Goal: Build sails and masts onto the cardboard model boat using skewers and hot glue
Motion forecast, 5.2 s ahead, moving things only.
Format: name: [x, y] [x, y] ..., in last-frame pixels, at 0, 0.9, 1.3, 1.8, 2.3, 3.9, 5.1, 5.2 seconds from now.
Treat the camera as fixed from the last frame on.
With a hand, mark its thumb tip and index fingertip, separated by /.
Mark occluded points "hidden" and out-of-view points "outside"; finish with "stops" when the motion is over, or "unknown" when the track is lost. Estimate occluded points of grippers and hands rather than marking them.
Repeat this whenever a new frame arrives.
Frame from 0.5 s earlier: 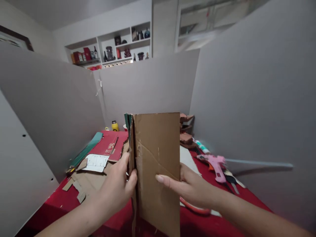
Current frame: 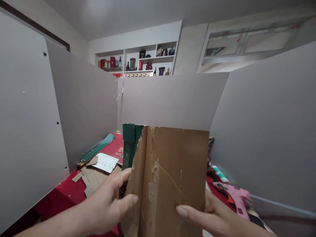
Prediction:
green and brown cardboard sheet: [163, 184] [173, 183] [167, 190] [167, 200] [161, 187] [129, 134] [151, 175] [153, 172]
left hand: [138, 197]/[150, 185] [156, 195]/[159, 196] [176, 170]/[185, 171] [185, 195]/[157, 179] [170, 175]/[152, 169] [84, 118]/[89, 114] [118, 145]/[122, 140] [113, 145]/[119, 142]
right hand: [177, 205]/[158, 190] [184, 152]/[182, 155] [175, 159]/[174, 167] [164, 167]/[163, 171] [158, 157]/[153, 159] [175, 78]/[179, 89] [186, 172]/[182, 164] [192, 171]/[190, 163]

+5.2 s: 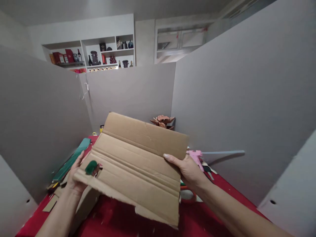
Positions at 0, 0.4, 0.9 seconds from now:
left hand: [88, 154]/[94, 149] [132, 180]/[133, 177] [120, 177]/[120, 174]
right hand: [165, 155]/[162, 147] [167, 162]/[164, 155] [189, 166]/[173, 176]

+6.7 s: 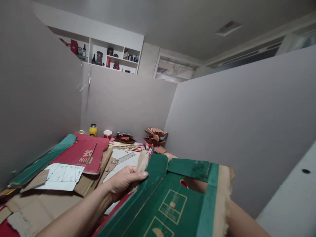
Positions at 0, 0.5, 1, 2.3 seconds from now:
green and brown cardboard sheet: [175, 201] [105, 180] [147, 142] [130, 164]

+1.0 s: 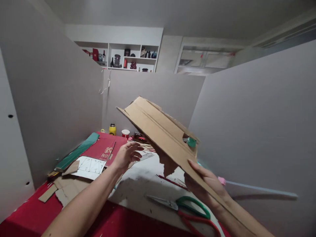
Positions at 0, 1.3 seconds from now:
green and brown cardboard sheet: [165, 142] [147, 162]
left hand: [138, 143]/[140, 143] [139, 153]/[138, 153]
right hand: [186, 162]/[183, 163] [143, 165]/[138, 152]

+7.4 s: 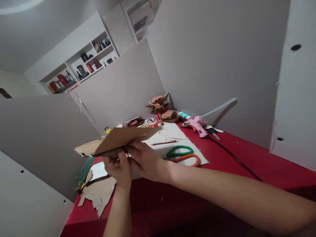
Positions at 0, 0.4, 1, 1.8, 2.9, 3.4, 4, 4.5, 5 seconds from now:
green and brown cardboard sheet: [118, 142] [122, 139] [121, 132] [125, 154] [125, 161] [116, 181] [120, 179] [119, 170] [117, 162]
left hand: [119, 149]/[117, 153] [122, 151]/[120, 156] [125, 149]/[123, 155] [113, 134]/[116, 135] [115, 143]/[118, 146] [113, 151]/[112, 155] [118, 158]/[120, 160] [117, 147]/[116, 154] [101, 156]/[101, 158]
right hand: [131, 160]/[124, 152] [129, 151]/[131, 151] [129, 145]/[135, 139] [116, 115]/[118, 109] [115, 143]/[119, 144] [115, 158]/[114, 158] [119, 161]/[121, 161] [123, 151]/[121, 150] [127, 144]/[129, 144]

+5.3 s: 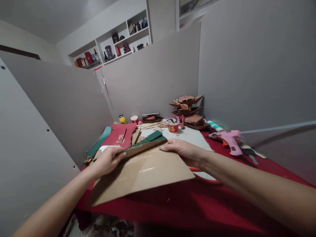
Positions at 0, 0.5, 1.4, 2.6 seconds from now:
green and brown cardboard sheet: [141, 165] [146, 181] [148, 186] [130, 177]
left hand: [126, 152]/[120, 161] [140, 171]/[135, 179] [127, 176]/[126, 180] [126, 200]/[122, 192]
right hand: [159, 152]/[157, 153] [168, 169]/[161, 157] [157, 171]/[160, 173] [146, 164]/[149, 167]

